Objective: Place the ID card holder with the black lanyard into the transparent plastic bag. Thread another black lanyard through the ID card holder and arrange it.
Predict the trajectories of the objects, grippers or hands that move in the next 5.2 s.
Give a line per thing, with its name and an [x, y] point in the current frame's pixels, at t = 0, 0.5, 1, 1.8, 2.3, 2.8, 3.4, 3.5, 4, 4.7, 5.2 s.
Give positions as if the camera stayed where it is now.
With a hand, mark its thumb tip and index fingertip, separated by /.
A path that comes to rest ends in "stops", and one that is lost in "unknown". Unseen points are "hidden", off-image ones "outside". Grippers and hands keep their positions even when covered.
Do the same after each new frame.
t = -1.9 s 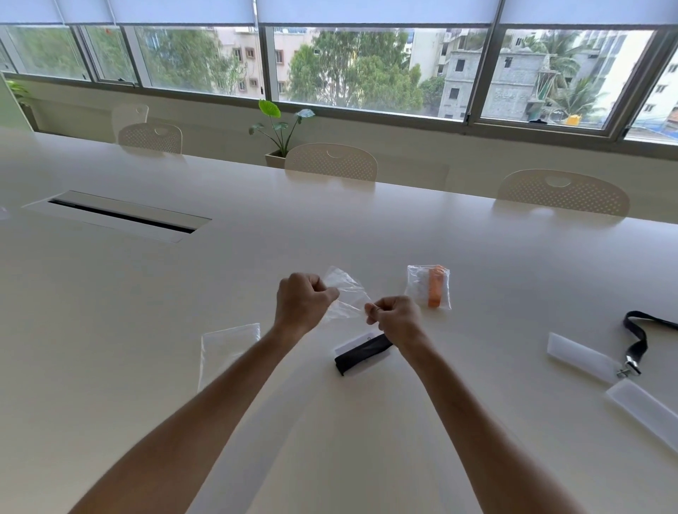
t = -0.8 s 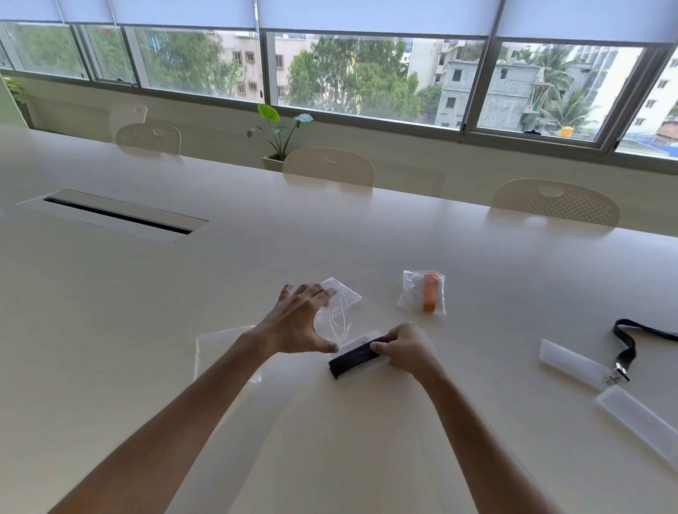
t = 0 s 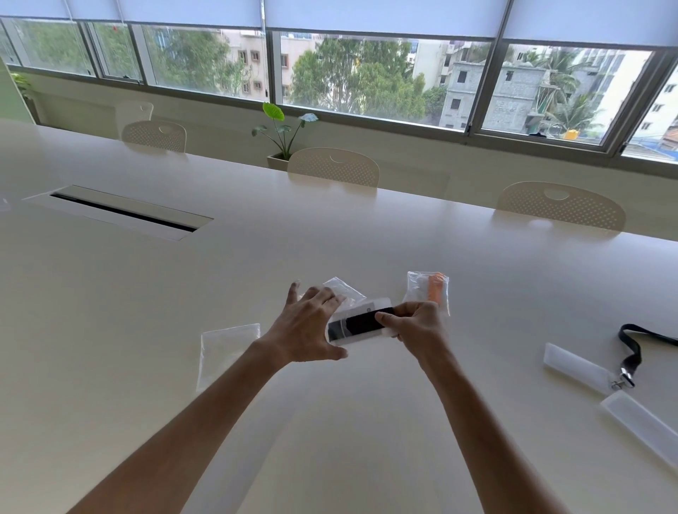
ID card holder with black lanyard: [361, 322] [348, 327] [325, 348] [345, 349] [386, 328] [477, 317] [482, 299] stops
transparent plastic bag: [335, 321] [343, 322] [327, 335] [344, 339] [387, 320] [468, 313] [473, 298] stops
ID card holder with black lanyard: [581, 369] [581, 369] [581, 369] [581, 369] [581, 369] [581, 369] [581, 369] [581, 369] [581, 369] [516, 372] [422, 361]
left hand: [349, 353]/[343, 294] [372, 334]/[363, 296] [346, 298]/[349, 301] [365, 311]/[366, 313] [383, 284]/[387, 292] [406, 337]/[392, 317] [409, 344]/[394, 317] [409, 343]/[394, 317] [409, 344]/[393, 318] [415, 353]/[397, 323] [413, 356]/[407, 333]
right hand: [376, 314]/[384, 323] [354, 327]/[358, 328] [355, 332]/[349, 333] [364, 317]/[360, 319] [385, 336]/[384, 325] [476, 315]/[473, 310] [482, 293]/[481, 298] [480, 292]/[479, 300] [495, 322]/[520, 323] [455, 362]/[469, 351] [414, 373]/[405, 343]

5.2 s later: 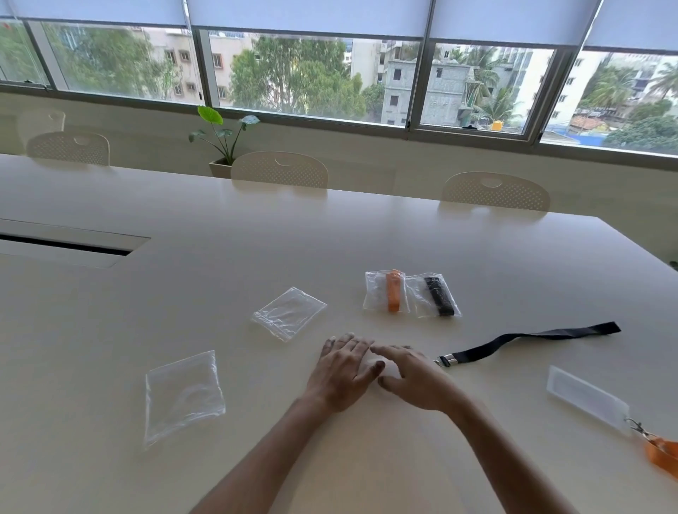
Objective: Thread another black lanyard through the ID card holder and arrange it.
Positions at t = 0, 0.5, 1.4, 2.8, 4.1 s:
ID card holder with black lanyard: [388, 367] [396, 376] [374, 346] [378, 307] [372, 355]
left hand: [379, 360]/[370, 337] [396, 399]/[382, 349] [384, 368]/[375, 320] [378, 346]/[356, 264] [366, 387]/[366, 316]
right hand: [382, 377]/[369, 347] [411, 396]/[398, 352] [392, 338]/[384, 333] [407, 321]/[408, 332] [391, 287]/[373, 289]

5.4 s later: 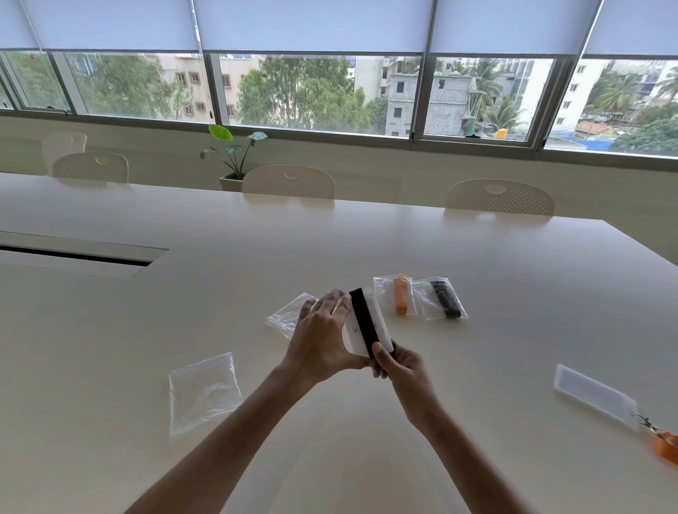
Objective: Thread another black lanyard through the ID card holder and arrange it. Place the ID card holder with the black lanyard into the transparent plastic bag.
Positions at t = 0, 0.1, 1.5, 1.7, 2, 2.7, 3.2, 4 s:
ID card holder with black lanyard: [367, 322] [365, 322] [349, 333] [360, 343] [368, 345] [361, 359] [353, 361] [324, 369]
transparent plastic bag: [203, 392] [203, 392] [203, 392] [203, 392] [203, 392] [203, 392] [208, 402] [226, 409]
left hand: [378, 359]/[344, 292] [376, 358]/[343, 291] [359, 365]/[332, 303] [364, 375]/[343, 307] [370, 379]/[353, 309] [354, 395]/[352, 318] [206, 386]/[258, 360] [253, 411]/[265, 361]
right hand: [374, 344]/[370, 364] [373, 348]/[371, 365] [363, 353]/[355, 373] [374, 330]/[367, 346] [370, 330]/[368, 335] [367, 340]/[362, 327] [370, 346]/[368, 344] [344, 364]/[349, 366]

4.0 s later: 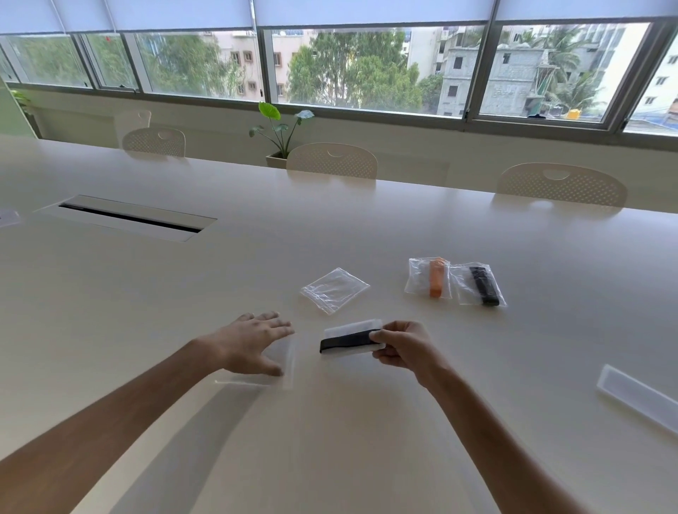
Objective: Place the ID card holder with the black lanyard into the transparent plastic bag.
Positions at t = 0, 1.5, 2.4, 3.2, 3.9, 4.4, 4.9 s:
ID card holder with black lanyard: [352, 339] [333, 334] [320, 334] [341, 338] [338, 350] [370, 336] [420, 310]
transparent plastic bag: [260, 362] [301, 332] [318, 323] [338, 328] [336, 340] [372, 329] [413, 309]
left hand: [284, 369]/[297, 326] [330, 360]/[325, 300] [324, 288]/[328, 296] [342, 303]/[347, 308] [345, 313]/[350, 319] [364, 294]/[368, 298] [367, 327]/[364, 311]
right hand: [371, 336]/[376, 339] [352, 336]/[357, 331] [337, 327]/[339, 326] [339, 320]/[336, 316] [345, 323]/[347, 326] [372, 344]/[374, 327] [423, 295]/[426, 296]

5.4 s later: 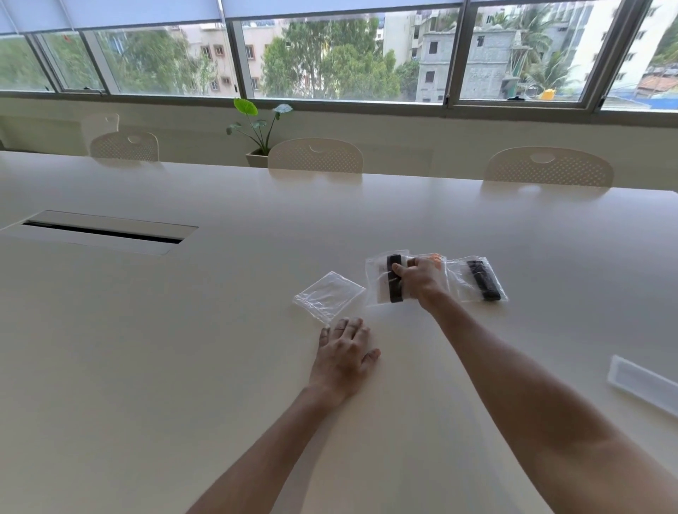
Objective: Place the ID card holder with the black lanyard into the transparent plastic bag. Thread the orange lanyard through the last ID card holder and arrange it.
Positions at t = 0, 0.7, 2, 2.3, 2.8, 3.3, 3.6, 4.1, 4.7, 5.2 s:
ID card holder with orange lanyard: [646, 384] [646, 384] [521, 361] [444, 359] [404, 358] [408, 347] [396, 332] [397, 335] [405, 352] [394, 299]
left hand: [375, 347]/[366, 322] [375, 344]/[366, 321] [392, 369]/[379, 333] [404, 386]/[388, 332] [396, 374]/[390, 342] [383, 351]/[384, 341] [370, 336]/[368, 355] [384, 371]/[399, 294] [405, 397]/[409, 303] [407, 348]/[389, 266]
right hand: [393, 265]/[398, 271] [416, 281]/[423, 287] [501, 379]/[510, 360] [426, 378]/[432, 350] [407, 379]/[406, 342] [431, 357]/[427, 338] [422, 324]/[420, 318] [415, 307]/[430, 319] [444, 308]/[435, 300] [426, 308]/[423, 320]

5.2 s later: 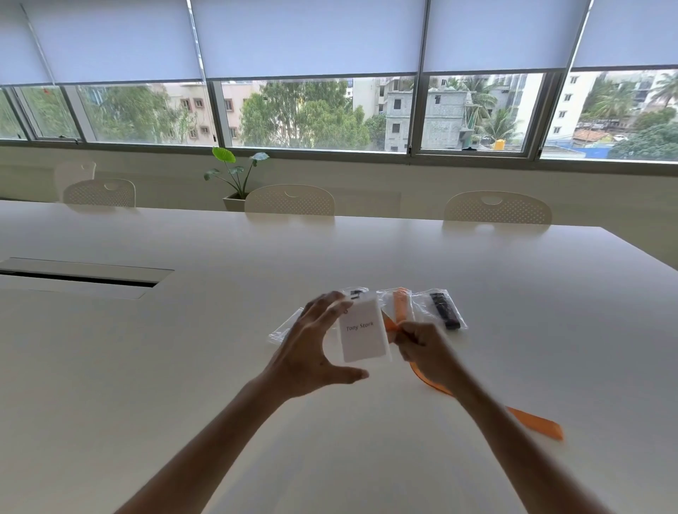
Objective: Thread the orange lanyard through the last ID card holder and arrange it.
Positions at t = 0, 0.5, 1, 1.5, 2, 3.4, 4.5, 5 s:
ID card holder with orange lanyard: [361, 330] [326, 305] [305, 316] [359, 367] [383, 363] [362, 367] [374, 386] [367, 383]
left hand: [371, 372]/[353, 299] [337, 334]/[309, 278] [318, 347]/[295, 291] [352, 405]/[360, 331] [379, 403]/[376, 321] [365, 403]/[354, 338] [371, 425]/[368, 351] [364, 422]/[367, 353]
right hand: [391, 336]/[387, 348] [373, 370]/[380, 394] [366, 379]/[367, 373] [393, 290]/[397, 292] [388, 295]/[394, 302] [368, 354]/[374, 383] [386, 339]/[377, 344] [371, 356]/[370, 354]

